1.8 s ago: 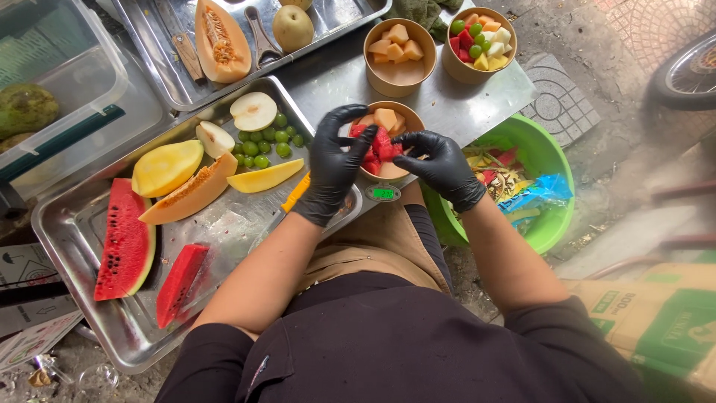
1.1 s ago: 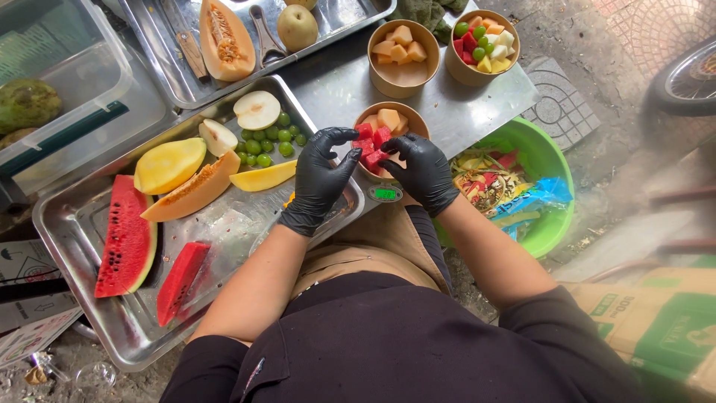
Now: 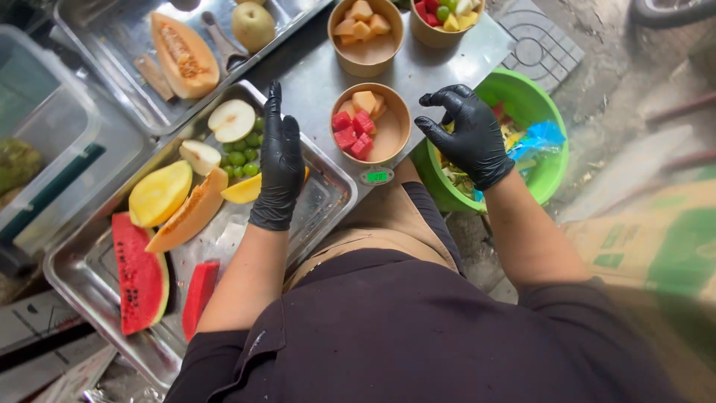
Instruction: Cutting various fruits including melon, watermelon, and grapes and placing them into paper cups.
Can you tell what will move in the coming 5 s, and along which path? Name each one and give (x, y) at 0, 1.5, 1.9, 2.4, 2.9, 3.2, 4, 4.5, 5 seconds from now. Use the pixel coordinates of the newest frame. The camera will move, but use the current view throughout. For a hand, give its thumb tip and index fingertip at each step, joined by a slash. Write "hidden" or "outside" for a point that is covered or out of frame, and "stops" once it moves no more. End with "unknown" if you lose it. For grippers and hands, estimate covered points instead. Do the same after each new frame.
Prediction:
peeled mango slice: (245, 190) (245, 190) (245, 190) (262, 246) (264, 229) (315, 194) (334, 185) (350, 182) (336, 196)
knife with orange handle: hidden (285, 223) (313, 220) (353, 192) (328, 190) (361, 161) (379, 162) (385, 167) (385, 154)
cut pear wedge: (199, 156) (205, 154) (202, 153) (179, 170) stops
left hand: (294, 119)/(275, 86) (230, 160)/(190, 155) (226, 149)/(193, 143) (292, 224)/(279, 205) (291, 202)/(283, 167) (326, 184)/(327, 141) (328, 185)/(337, 160) (343, 181)/(351, 152) (332, 190)/(342, 173)
right hand: (420, 125)/(424, 103) (310, 217)/(292, 211) (333, 219)/(311, 203) (375, 193)/(353, 167) (359, 197)/(337, 172) (384, 183)/(364, 148) (393, 168)/(380, 144) (389, 190)/(376, 146) (394, 153)/(380, 148)

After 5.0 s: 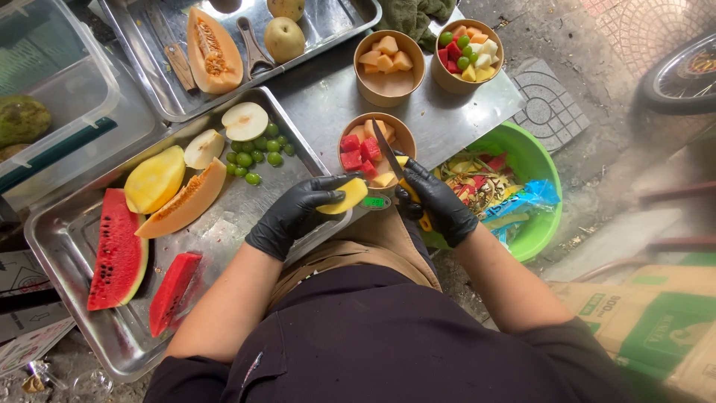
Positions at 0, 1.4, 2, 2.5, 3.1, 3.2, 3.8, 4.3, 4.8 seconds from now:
peeled mango slice: (346, 196) (349, 178) (360, 183) (350, 167) (353, 166) (358, 167) (363, 180) (331, 162) (333, 167)
knife with orange handle: (397, 170) (392, 172) (375, 179) (395, 171) (382, 185) (382, 183) (371, 177) (393, 175) (417, 131)
left hand: (340, 196)/(354, 182) (343, 187)/(353, 157) (350, 179)/(363, 165) (342, 177)/(360, 158) (348, 177)/(353, 149) (350, 178)/(356, 150) (354, 173)/(365, 158) (328, 161)/(332, 137) (332, 172)/(335, 143)
right hand: (406, 172)/(393, 166) (402, 188)/(388, 156) (384, 179)/(373, 153) (403, 163)/(392, 181) (387, 198)/(380, 162) (383, 199)/(378, 161) (385, 178)/(373, 154) (400, 169)/(390, 180) (413, 137)/(410, 121)

